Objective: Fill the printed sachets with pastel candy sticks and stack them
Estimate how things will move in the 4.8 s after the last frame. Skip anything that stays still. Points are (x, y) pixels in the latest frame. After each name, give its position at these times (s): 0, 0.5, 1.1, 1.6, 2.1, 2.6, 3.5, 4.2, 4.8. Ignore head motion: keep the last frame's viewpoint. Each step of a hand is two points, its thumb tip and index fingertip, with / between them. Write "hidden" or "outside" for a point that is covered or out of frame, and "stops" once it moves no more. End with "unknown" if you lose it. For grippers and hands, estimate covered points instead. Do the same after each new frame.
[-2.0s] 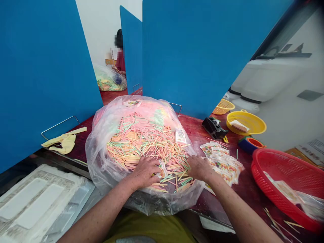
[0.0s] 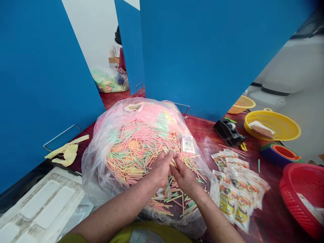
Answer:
printed candy sachet: (161, 193) (161, 193) (161, 193) (161, 193) (159, 190) (157, 189) (160, 185) (223, 203) (223, 203)
small bunch of pastel candy sticks: (172, 162) (165, 159) (168, 162) (167, 176) (183, 183) (165, 176) (168, 177) hidden hidden
left hand: (174, 150)/(176, 155) (167, 147)/(170, 153) (166, 149)/(169, 156) (170, 186)/(176, 183) (158, 176)/(156, 178) (162, 176)/(159, 177) (166, 177)/(172, 180) (167, 189)/(166, 186) (162, 194)/(164, 188)
right hand: (171, 167)/(167, 158) (168, 161)/(165, 161) (171, 168)/(167, 170) (170, 175)/(164, 174) (185, 180)/(182, 184) (171, 182)/(166, 187) (179, 186)/(166, 182) (238, 193)/(234, 182) (186, 175)/(184, 174)

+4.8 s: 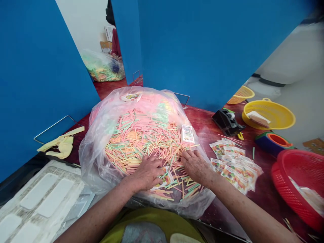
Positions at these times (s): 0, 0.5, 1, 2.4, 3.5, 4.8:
printed candy sachet: (163, 178) (163, 178) (163, 178) (163, 178) (161, 169) (163, 165)
small bunch of pastel candy sticks: hidden (180, 149) (159, 148) (168, 161) (168, 167) hidden
left hand: (164, 181)/(165, 176) (183, 148)/(186, 151) (156, 134)/(159, 137) (170, 168)/(171, 163) (158, 167)/(156, 168) (159, 165)/(165, 161)
right hand: (187, 164)/(184, 162) (170, 162)/(172, 161) (163, 152)/(159, 144) (173, 161)/(168, 164) (172, 169)/(167, 173) (181, 151)/(178, 153)

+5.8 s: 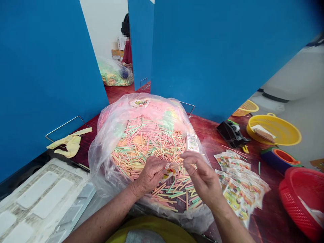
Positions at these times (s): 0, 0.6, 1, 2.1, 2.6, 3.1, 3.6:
printed candy sachet: (170, 171) (175, 175) (234, 204) (244, 193) stops
left hand: (167, 170)/(173, 165) (173, 180)/(177, 170) (191, 192)/(192, 185) (169, 184)/(166, 183) (174, 187)/(172, 184) (170, 160)/(173, 157) (151, 172)/(149, 174)
right hand: (186, 165)/(182, 165) (183, 181)/(178, 164) (238, 206)/(243, 191) (181, 163)/(177, 160) (190, 136)/(191, 135) unknown

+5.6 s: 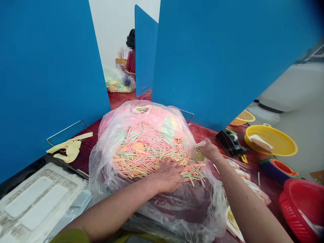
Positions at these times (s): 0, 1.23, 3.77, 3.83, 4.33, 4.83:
stack of empty printed sachets: hidden (171, 172) (133, 179) (141, 167) (166, 194) (166, 193)
left hand: (184, 185)/(183, 182) (166, 170)/(170, 166) (130, 139)/(140, 158) (128, 141)/(142, 155) (165, 188)/(160, 182) (164, 192)/(158, 182)

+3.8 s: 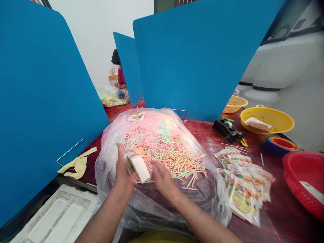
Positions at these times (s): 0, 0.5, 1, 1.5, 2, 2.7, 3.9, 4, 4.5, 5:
stack of empty printed sachets: (137, 167) (169, 189) (170, 189) (167, 191) stops
small bunch of pastel candy sticks: hidden hidden hidden hidden hidden hidden (173, 150) (171, 148) (164, 153) (170, 170)
left hand: (123, 147)/(138, 157) (168, 185)/(163, 181) (167, 189)/(161, 181) (166, 175)/(161, 174) (183, 167)/(186, 163) (175, 191)/(169, 182) unknown
right hand: (160, 163)/(154, 157) (182, 176)/(178, 167) (199, 146)/(200, 151) (214, 144)/(214, 147) (212, 152)/(208, 155) (200, 145)/(197, 146) (170, 153)/(168, 155) (170, 151)/(168, 151) (171, 155)/(170, 152) (174, 167)/(168, 168)

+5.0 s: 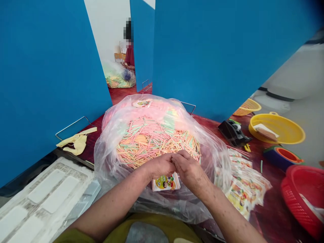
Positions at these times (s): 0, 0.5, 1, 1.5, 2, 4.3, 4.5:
printed candy sachet: hidden (169, 176) (168, 176) (172, 171) (172, 175) (239, 194) (239, 194)
small bunch of pastel candy sticks: (173, 161) (178, 169) (171, 169) (179, 163) hidden hidden hidden
left hand: (180, 166)/(181, 166) (170, 172)/(167, 171) (167, 170)/(167, 171) (173, 166)/(170, 174) (174, 170)/(175, 176) (177, 139)/(179, 143) (174, 140)/(175, 142)
right hand: (178, 159)/(172, 159) (182, 172)/(178, 175) (176, 173)/(172, 178) (190, 170)/(184, 165) (187, 177)/(176, 171) (180, 151)/(176, 149) (198, 150)/(197, 155)

